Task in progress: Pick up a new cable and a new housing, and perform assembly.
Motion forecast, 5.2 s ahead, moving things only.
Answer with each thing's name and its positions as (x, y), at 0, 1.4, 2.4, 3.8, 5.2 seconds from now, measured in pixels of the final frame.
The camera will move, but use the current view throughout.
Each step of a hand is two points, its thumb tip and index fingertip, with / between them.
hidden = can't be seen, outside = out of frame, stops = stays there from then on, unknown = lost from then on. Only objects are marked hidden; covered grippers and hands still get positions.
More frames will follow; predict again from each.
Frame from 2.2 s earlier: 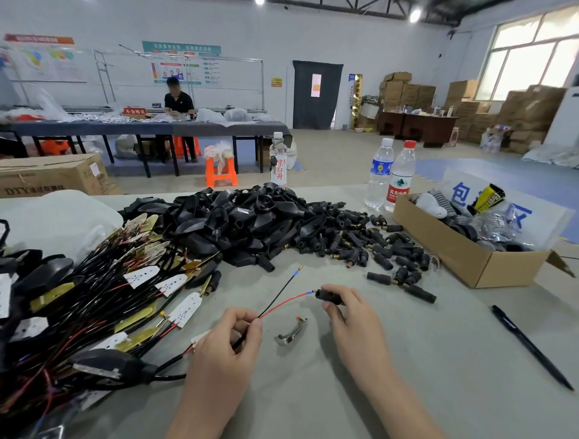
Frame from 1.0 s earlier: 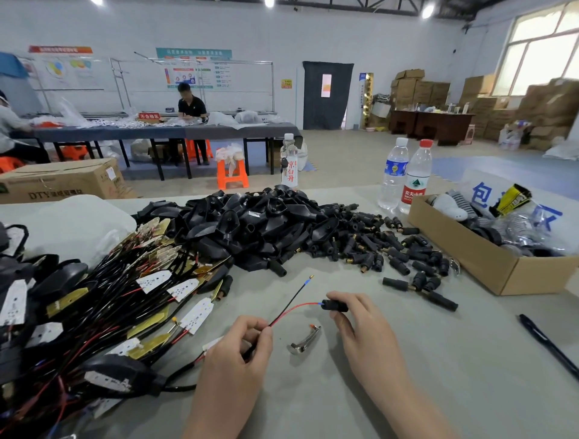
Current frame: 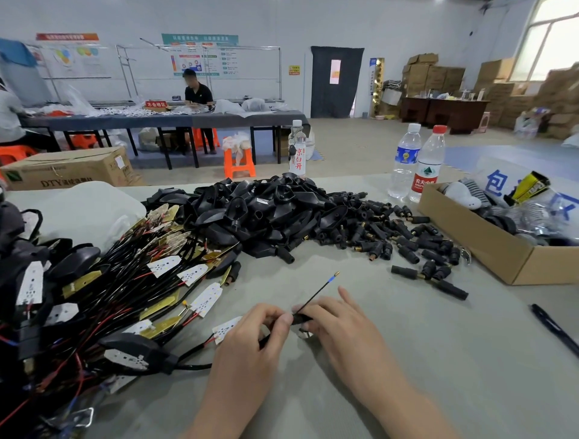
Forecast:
black cylindrical connector: (301, 319) (310, 309) (307, 308) (303, 314) (298, 319)
black plastic lamp housing: (138, 353) (145, 353) (146, 351) (143, 351) (154, 350)
black cable with LED board and red lead: (261, 342) (262, 339) (244, 333) (256, 333) (249, 330)
left hand: (290, 318)/(287, 327) (279, 303)/(259, 336) (273, 311)/(262, 329) (283, 311)/(283, 325) (283, 323)/(285, 322)
right hand: (309, 334)/(293, 312) (330, 328)/(300, 307) (326, 326)/(297, 306) (312, 321)/(296, 310) (311, 336)/(292, 315)

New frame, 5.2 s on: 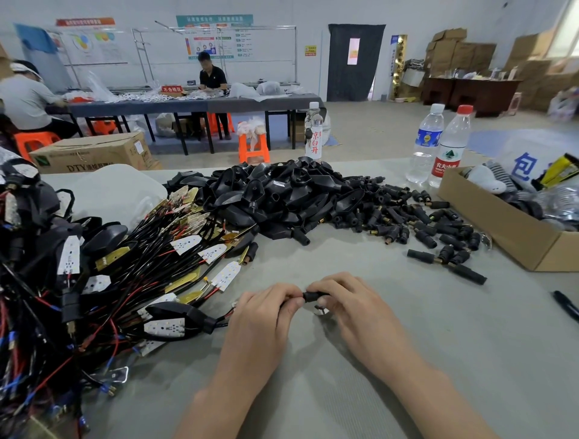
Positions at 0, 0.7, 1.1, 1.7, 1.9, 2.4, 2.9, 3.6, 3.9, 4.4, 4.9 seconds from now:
black cylindrical connector: (314, 296) (314, 296) (319, 292) (319, 295) (320, 292) (312, 297) (332, 287) (338, 284) (339, 282) (346, 287) (341, 290)
black plastic lamp housing: (179, 319) (186, 316) (193, 310) (211, 297) (211, 297) (221, 295) (254, 287) (261, 288) (264, 289) (270, 302) (272, 306)
black cable with LED board and red lead: (267, 304) (276, 299) (289, 299) (292, 301) (297, 298) (297, 299) (307, 288) (311, 283) (311, 280) (320, 284) (321, 288)
left hand: (299, 299)/(301, 299) (294, 299)/(297, 301) (289, 304)/(287, 301) (286, 305)/(281, 300) (278, 301)/(279, 306) (289, 300)/(288, 302) (275, 295)/(266, 282) (256, 299)/(258, 292) (255, 288)/(259, 289) (260, 285)/(263, 290) (257, 291)/(266, 294)
right hand: (326, 312)/(308, 293) (321, 299)/(309, 288) (329, 290)/(312, 287) (326, 293)/(314, 290) (329, 290)/(316, 287) (328, 300)/(309, 291) (338, 287)/(334, 281) (350, 290)/(339, 280) (351, 287)/(340, 276) (357, 293)/(346, 290) (354, 293)/(347, 295)

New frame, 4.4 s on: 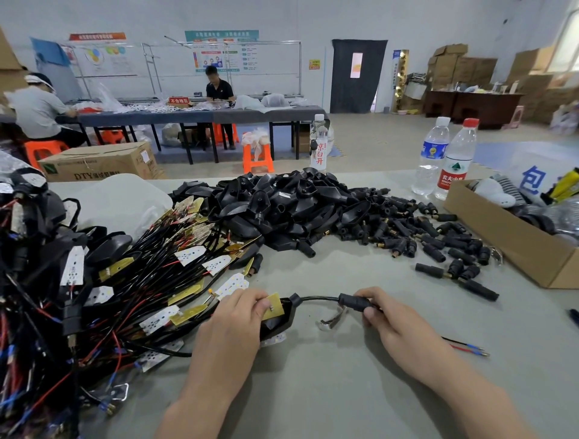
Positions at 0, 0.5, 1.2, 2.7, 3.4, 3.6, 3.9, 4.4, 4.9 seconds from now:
black cylindrical connector: (354, 302) (349, 305) (346, 313) (342, 308) (335, 312) (337, 313) (338, 312) (333, 313) (326, 321)
black plastic lamp housing: (276, 317) (278, 321) (286, 318) (297, 311) (297, 316) (300, 316) (301, 317) (298, 309) (287, 312)
black cable with LED board and red lead: (327, 299) (328, 303) (386, 320) (395, 309) (391, 311) (391, 312) (393, 312) (410, 325) (418, 349)
left hand: (266, 299)/(269, 304) (263, 305)/(272, 308) (284, 331)/(293, 317) (290, 320)/(303, 314) (293, 324)/(305, 316) (296, 326)/(307, 317) (298, 325)/(310, 317) (285, 301)/(297, 297) (272, 309)/(283, 291)
right hand: (365, 309)/(354, 306) (361, 308)/(355, 311) (358, 316)/(363, 320) (348, 312)/(343, 303) (345, 318)/(342, 310) (341, 320)/(336, 308) (341, 320)/(336, 313) (332, 322)/(330, 314) (324, 332)/(329, 316)

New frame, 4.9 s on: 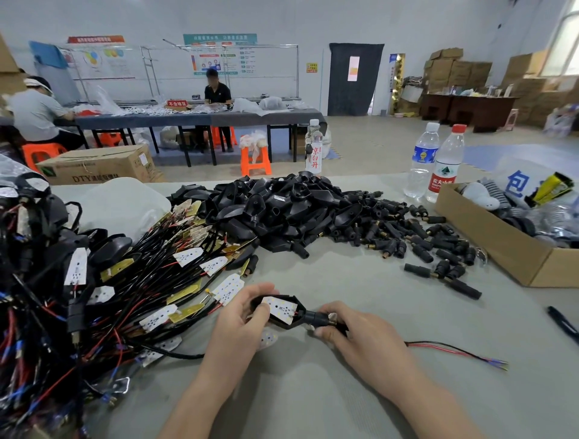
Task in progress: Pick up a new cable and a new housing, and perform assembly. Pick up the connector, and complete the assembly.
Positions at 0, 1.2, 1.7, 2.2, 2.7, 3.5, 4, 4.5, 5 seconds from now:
black cylindrical connector: (317, 319) outside hidden hidden hidden hidden hidden hidden hidden
black plastic lamp housing: (280, 310) outside outside hidden hidden hidden hidden hidden hidden
black cable with LED board and red lead: (403, 343) outside (2, 307) hidden hidden hidden hidden hidden hidden
black cable with yellow-backed LED board: hidden hidden hidden hidden hidden (180, 324) (170, 337) (190, 319) (221, 160)
left hand: (266, 307)/(277, 290) outside outside (138, 278)/(143, 282) (139, 274)/(144, 280) (201, 310)/(197, 304) (177, 308)/(185, 309) (206, 294)/(202, 289) (156, 90)/(176, 90)
right hand: (315, 328)/(320, 314) (66, 310)/(59, 242) (196, 314)/(158, 260) (220, 321)/(209, 289) (276, 319)/(258, 285) (284, 324)/(267, 293) (265, 329)/(247, 299) (303, 324)/(287, 293) (296, 318)/(281, 288)

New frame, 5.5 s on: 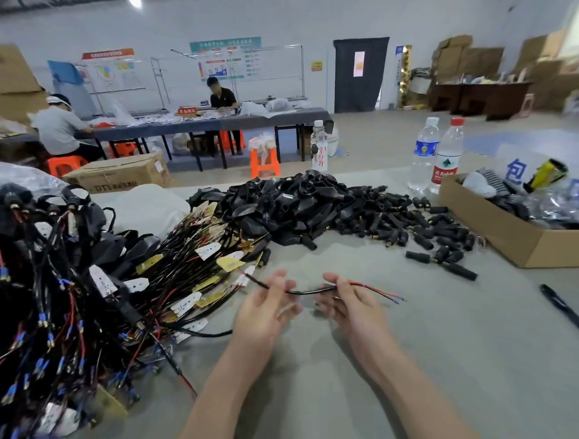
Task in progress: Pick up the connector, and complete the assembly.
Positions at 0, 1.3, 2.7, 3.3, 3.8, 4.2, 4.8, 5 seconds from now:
black cable with yellow-backed LED board: (306, 291) (266, 277) (246, 267) (258, 273) (264, 276) (256, 278) (250, 275) (248, 276)
black plastic lamp housing: hidden hidden (312, 238) (351, 255) (352, 257) (330, 271) (309, 291) (306, 289)
left hand: (281, 280)/(288, 275) (273, 277)/(281, 268) (245, 266)/(256, 261) (262, 273)/(273, 262) (269, 274)/(278, 271) (245, 267)/(261, 274) (248, 269)/(259, 276) (245, 269)/(254, 279)
right hand: (339, 278)/(321, 279) (358, 246)/(352, 234) (325, 250)/(327, 254) (364, 265)/(355, 287) (361, 265)/(355, 288) (350, 274)/(348, 305) (333, 292)/(328, 316) (327, 300)/(325, 319)

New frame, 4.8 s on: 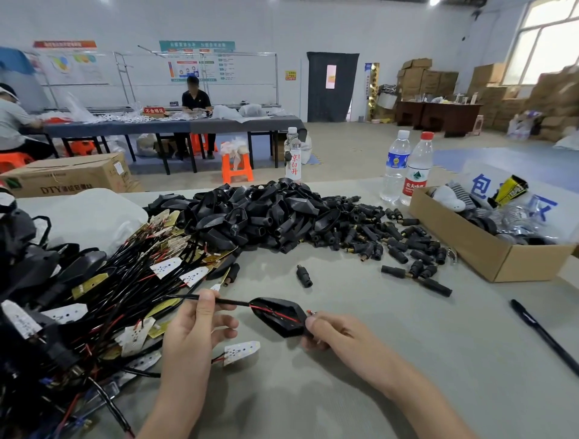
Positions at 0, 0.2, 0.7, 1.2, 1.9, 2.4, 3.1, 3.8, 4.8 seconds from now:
black cable with yellow-backed LED board: (213, 300) (210, 301) (211, 301) (212, 306) (203, 318) (239, 303) (295, 302) (337, 289) (342, 297)
black plastic lamp housing: (280, 317) (277, 315) (282, 311) (289, 300) (282, 308) (278, 313) (283, 306) (296, 300) (280, 319)
left hand: (209, 293)/(223, 300) (205, 293)/(217, 303) (214, 294)/(227, 298) (216, 299)/(227, 311) (253, 308)/(265, 321) (237, 299)/(256, 309) (250, 301)/(264, 322) (235, 300)/(248, 305) (259, 318)/(257, 306)
right hand: (308, 319)/(301, 345) (300, 327)/(298, 349) (310, 312)/(296, 316) (320, 294)/(303, 302) (310, 300)/(297, 297) (318, 294)/(310, 300) (320, 295)/(313, 299) (342, 285)/(333, 289) (313, 303)/(308, 300)

